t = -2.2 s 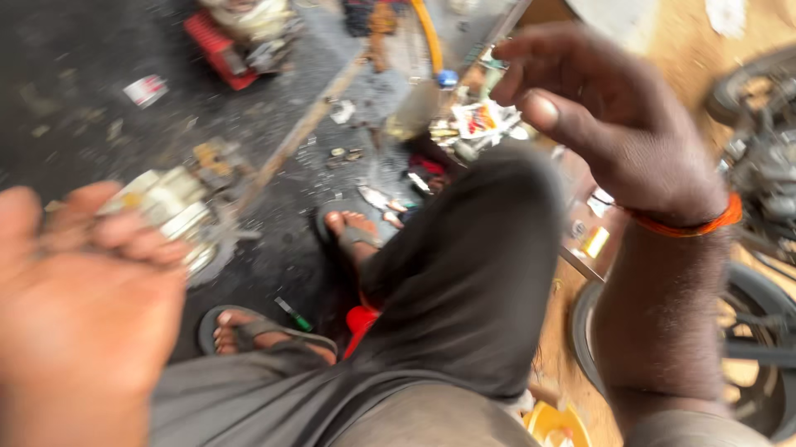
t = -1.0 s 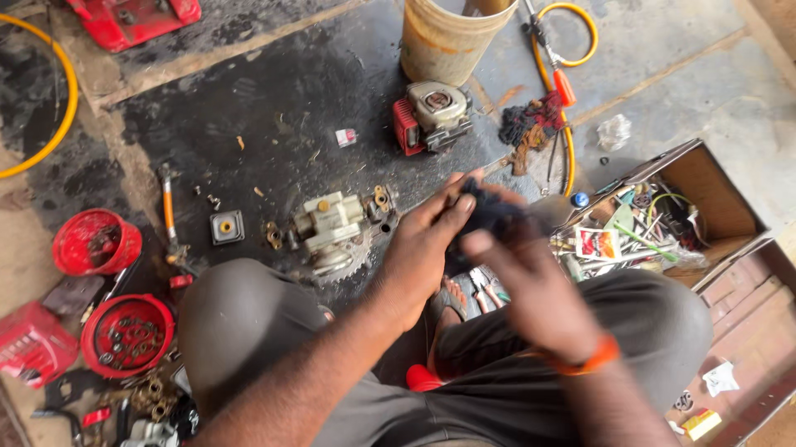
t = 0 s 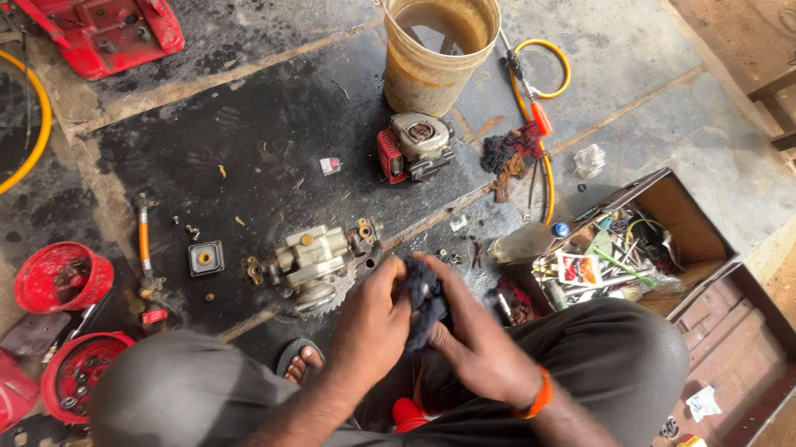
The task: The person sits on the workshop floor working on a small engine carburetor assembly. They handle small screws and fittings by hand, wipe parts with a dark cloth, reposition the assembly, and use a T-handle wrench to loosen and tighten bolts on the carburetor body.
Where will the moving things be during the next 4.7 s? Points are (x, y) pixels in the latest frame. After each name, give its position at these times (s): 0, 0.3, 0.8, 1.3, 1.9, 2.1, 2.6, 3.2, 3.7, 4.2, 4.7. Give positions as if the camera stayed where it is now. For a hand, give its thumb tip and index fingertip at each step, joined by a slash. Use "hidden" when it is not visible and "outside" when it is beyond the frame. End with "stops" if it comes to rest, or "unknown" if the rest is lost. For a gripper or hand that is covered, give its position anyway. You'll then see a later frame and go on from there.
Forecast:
dark blue cloth: (424, 302) (452, 337) (450, 300) (496, 314) (472, 319) (422, 346) (371, 378) stops
silver metal carburetor assembly: (311, 260) (311, 260) (311, 260) (311, 260) (311, 260) (311, 260) (311, 260) (311, 260) (327, 269) stops
long metal bolt: hidden hidden hidden (373, 313) (311, 279) (340, 311) (364, 308) (429, 214) (398, 222) (390, 224) (388, 230)
long metal bolt: hidden hidden hidden (374, 308) (311, 273) (343, 306) hidden hidden hidden hidden hidden
left hand: (411, 281)/(403, 276) (422, 288)/(412, 285) (397, 292)/(385, 293) (354, 283)/(348, 285) (307, 270)/(309, 275) (320, 285)/(320, 289) (369, 296)/(374, 284) (345, 173)/(353, 160) (375, 218)/(362, 208) (372, 230)/(363, 215) (372, 229)/(364, 215)
right hand: (448, 305)/(449, 255) (443, 330)/(435, 327) (417, 317)/(413, 301) (473, 287)/(446, 307) (427, 347)/(433, 332) (393, 371)/(402, 334) (373, 322)/(364, 271) (428, 211)/(430, 204) (402, 217)/(409, 213) (404, 217)/(412, 215) (395, 228)/(402, 225)

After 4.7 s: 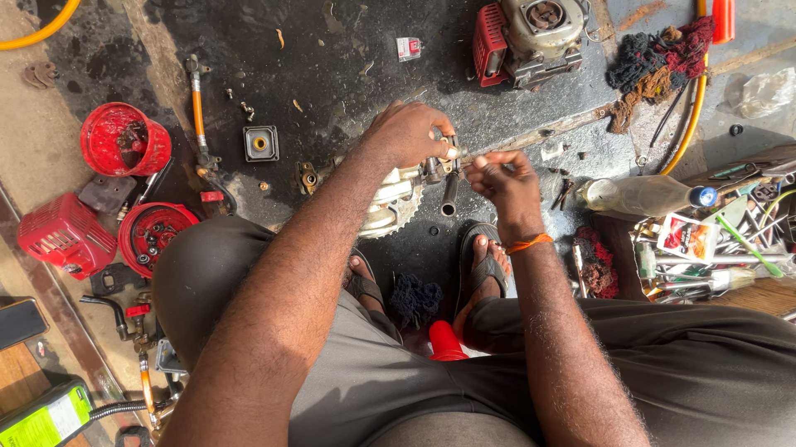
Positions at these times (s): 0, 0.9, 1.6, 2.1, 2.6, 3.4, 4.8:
long metal bolt: (473, 161) (459, 170) stops
left hand: (453, 157)/(445, 135) (412, 183)/(401, 150) (416, 162)/(408, 151) (409, 149)/(406, 150) stops
right hand: (482, 161)/(493, 159) (464, 165)/(464, 165) (469, 171)/(466, 170) (467, 170)/(463, 173) stops

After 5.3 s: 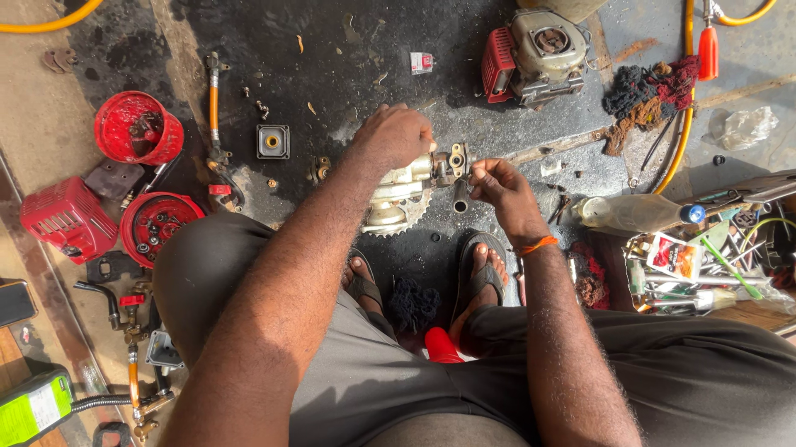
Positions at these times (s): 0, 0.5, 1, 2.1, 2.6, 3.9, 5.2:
silver metal carburetor assembly: (398, 186) (398, 188) (397, 186) (381, 170) (404, 186) (400, 180) (398, 181)
long metal bolt: hidden hidden hidden (502, 110) (475, 140) (457, 136) (458, 137)
left hand: (424, 147)/(424, 148) (425, 147)/(423, 150) (422, 144)/(420, 148) (498, 116)/(481, 92) (463, 162)/(460, 140) (448, 137)/(441, 135) (440, 147)/(428, 145)
right hand: (479, 169)/(473, 173) (474, 172)/(470, 178) (475, 168)/(469, 175) (524, 120)/(521, 105) (502, 128)/(498, 124) (473, 140)/(464, 131) (476, 141)/(463, 128)

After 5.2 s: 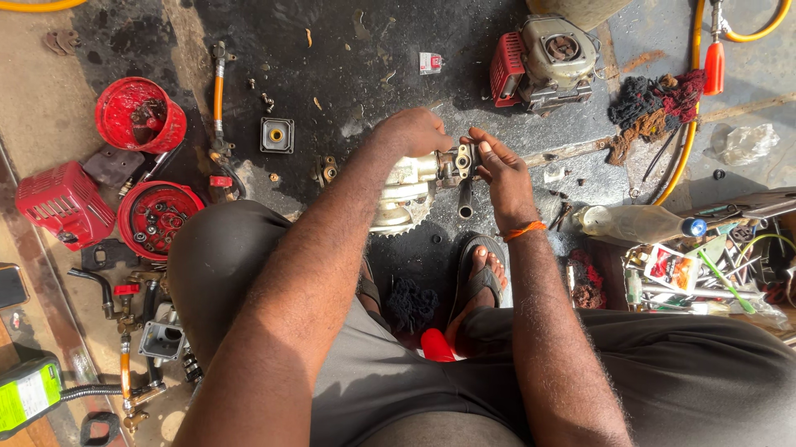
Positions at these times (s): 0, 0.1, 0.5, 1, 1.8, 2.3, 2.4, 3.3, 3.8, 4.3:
left hand: (448, 149)/(436, 146) (447, 148)/(438, 143) (445, 145)/(437, 142) (428, 149)/(423, 147) (423, 145)/(414, 133) (423, 144)/(416, 136) (424, 144)/(416, 139) (426, 150)/(426, 143) stops

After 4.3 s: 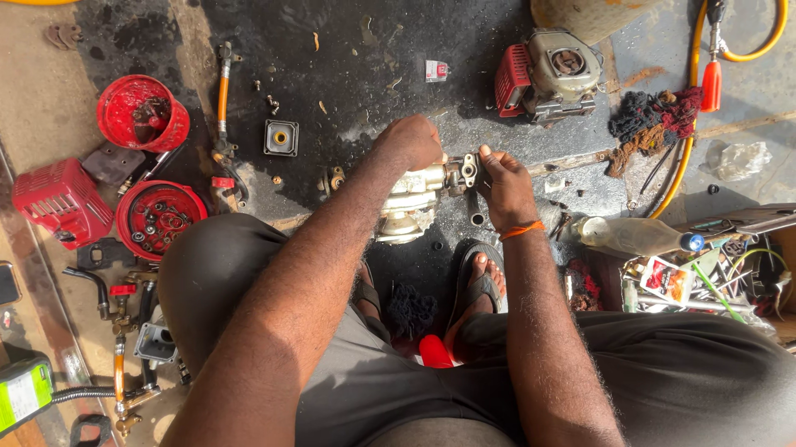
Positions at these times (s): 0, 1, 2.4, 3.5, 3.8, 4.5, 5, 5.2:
silver metal carburetor assembly: (410, 191) (409, 191) (403, 183) (388, 179) stops
left hand: (434, 158)/(434, 153) (437, 161)/(433, 156) (374, 224)/(359, 240) (417, 195)/(413, 206) (445, 191)/(437, 200) (467, 225)/(452, 223) (474, 215)/(458, 212) (472, 211)/(452, 205)
right hand: (486, 150)/(480, 155) (488, 156)/(481, 156) (446, 218)/(440, 211) (559, 228)/(569, 232) (564, 222)/(574, 229) (547, 216)/(557, 220) (539, 218)/(556, 222) (541, 187)/(545, 200)

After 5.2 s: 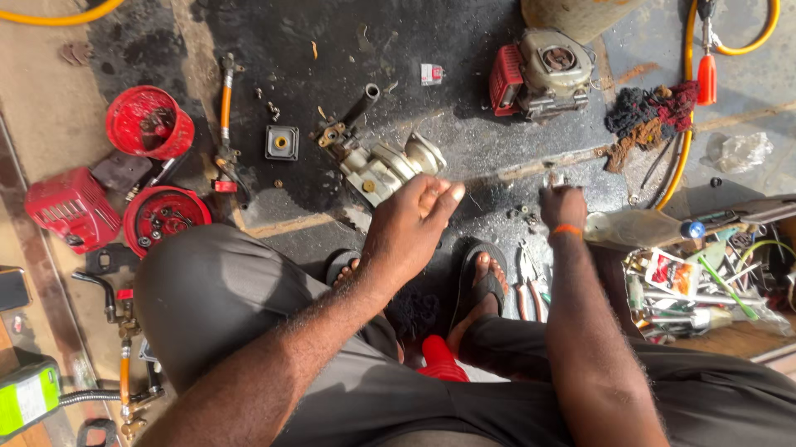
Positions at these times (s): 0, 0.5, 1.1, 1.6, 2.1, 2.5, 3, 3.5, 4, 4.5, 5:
dark blue cloth: (414, 313) (414, 313) (409, 315) (404, 316) (460, 247) (466, 260) (485, 341) (453, 285) (507, 310) (498, 325) (586, 276)
pair of long metal bolts: (552, 181) (458, 224) (427, 227) (466, 254) hidden hidden hidden hidden hidden hidden (475, 289)
left hand: (460, 192)/(441, 190) (451, 222)/(438, 213) (397, 207)/(397, 225) (438, 229)/(435, 242) (445, 264)/(446, 266) (456, 292)/(453, 305) (492, 306)/(475, 308) (470, 300)/(474, 268) (505, 288)/(487, 302) (488, 289)/(463, 298) (467, 239)/(442, 257)
right hand: (535, 178)/(540, 191) (443, 247)/(444, 226) (384, 351)/(384, 308) (405, 344)/(397, 328) (462, 327)/(477, 263) (471, 326)/(492, 273) (504, 349)/(500, 345) (488, 345)/(499, 299) (528, 323)/(516, 314) (516, 359)/(518, 311) (571, 323)/(567, 276)

